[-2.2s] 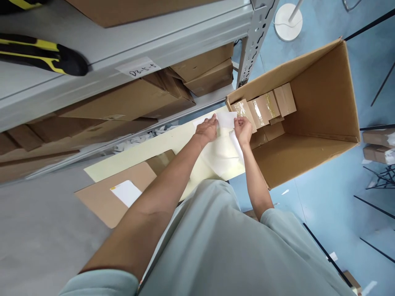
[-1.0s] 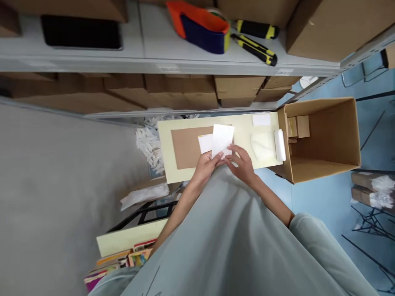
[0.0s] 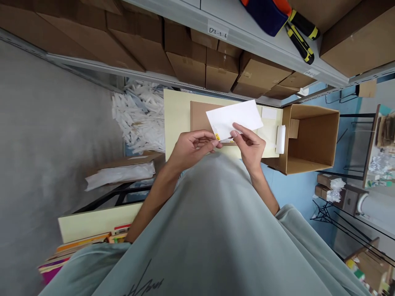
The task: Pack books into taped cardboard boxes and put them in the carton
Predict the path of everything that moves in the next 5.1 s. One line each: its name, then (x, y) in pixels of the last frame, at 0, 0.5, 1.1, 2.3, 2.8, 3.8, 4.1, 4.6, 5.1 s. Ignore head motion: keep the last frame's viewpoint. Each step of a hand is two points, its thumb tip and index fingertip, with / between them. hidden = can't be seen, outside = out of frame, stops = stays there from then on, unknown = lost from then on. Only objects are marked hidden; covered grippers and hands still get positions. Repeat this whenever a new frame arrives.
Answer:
white shipping label with yellow corner: (235, 120) (237, 117) (253, 111) (230, 119) (214, 136) (221, 133) (217, 125) (230, 125) (235, 125)
left hand: (225, 143)/(217, 142) (226, 118)/(220, 127) (247, 126)/(240, 126) (238, 137)/(232, 139) (217, 141)/(216, 145) (143, 85)/(139, 90) (213, 126)/(213, 132) (226, 128)/(218, 131) (235, 128)/(224, 130)
right hand: (230, 132)/(229, 123) (232, 137)/(228, 125) (250, 131)/(244, 124) (235, 138)/(233, 123) (221, 136)/(221, 141) (231, 137)/(231, 140) (219, 142)/(218, 145) (229, 144)/(227, 146) (242, 128)/(240, 131)

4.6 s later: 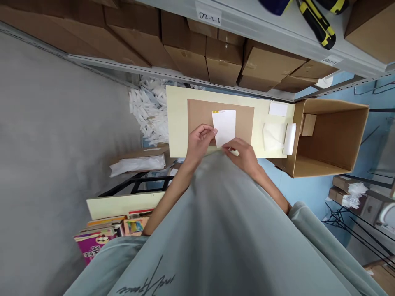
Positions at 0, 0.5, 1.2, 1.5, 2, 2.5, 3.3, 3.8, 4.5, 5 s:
left hand: (219, 130)/(213, 133) (229, 131)/(220, 132) (220, 131)/(214, 132) (219, 129)/(215, 131) stops
right hand: (222, 148)/(221, 150) (239, 130)/(239, 132) (233, 131)/(234, 134) stops

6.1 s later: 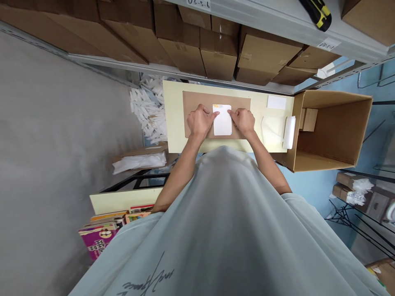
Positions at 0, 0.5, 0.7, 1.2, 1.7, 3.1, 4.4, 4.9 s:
white shipping label with yellow corner: (222, 120) (222, 120) (222, 120) (222, 120) (222, 120) (226, 122) (353, 150) hidden
taped brown cardboard box: (217, 116) (217, 116) (217, 116) (217, 116) (217, 116) (218, 123) (343, 149) (310, 126)
left hand: (216, 113)/(208, 114) (219, 118)/(210, 114) (216, 109)/(210, 115) (223, 129)/(213, 117) (216, 119)/(213, 111) (194, 145)/(191, 131) (338, 133)/(341, 126) (306, 117)/(309, 109)
right hand: (229, 110)/(234, 119) (229, 112)/(234, 121) (231, 106)/(234, 118) (224, 125)/(232, 125) (227, 122)/(231, 125) (236, 153)/(242, 142) (341, 166)/(335, 167) (313, 135)/(306, 139)

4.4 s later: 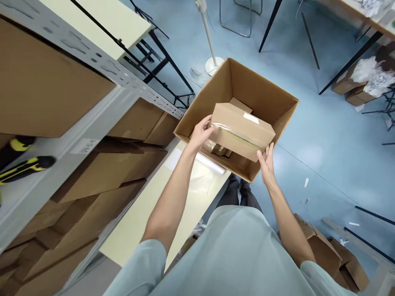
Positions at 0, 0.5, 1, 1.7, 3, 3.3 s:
taped brown cardboard box: (242, 132) (226, 122) (219, 124) (223, 126) stops
left hand: (216, 132)/(214, 119) (214, 122)/(211, 112) (215, 133)/(214, 130) (219, 188)/(221, 187) (211, 271)/(214, 265) (223, 257)/(224, 253)
right hand: (258, 151)/(272, 140) (234, 128)/(242, 129) unknown

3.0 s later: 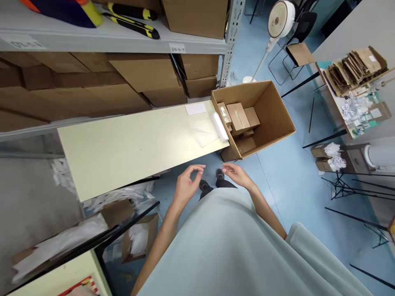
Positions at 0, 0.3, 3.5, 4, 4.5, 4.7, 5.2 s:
taped brown cardboard box: (238, 117) (238, 117) hidden (249, 140) stops
left hand: (202, 170)/(203, 172) (214, 170)/(212, 171) unknown
right hand: (220, 170)/(220, 167) (230, 170)/(229, 167) unknown

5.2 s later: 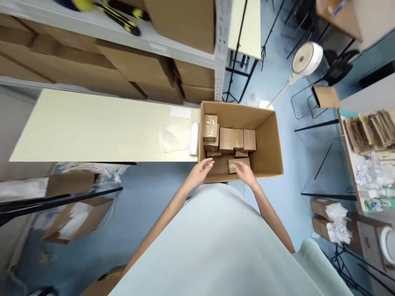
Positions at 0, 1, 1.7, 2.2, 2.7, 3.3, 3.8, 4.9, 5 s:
small orange book with landscape picture: hidden outside outside outside outside outside outside (15, 175) (15, 169)
left hand: (212, 164)/(213, 160) outside unknown
right hand: (232, 166)/(231, 163) outside outside outside outside outside outside outside outside

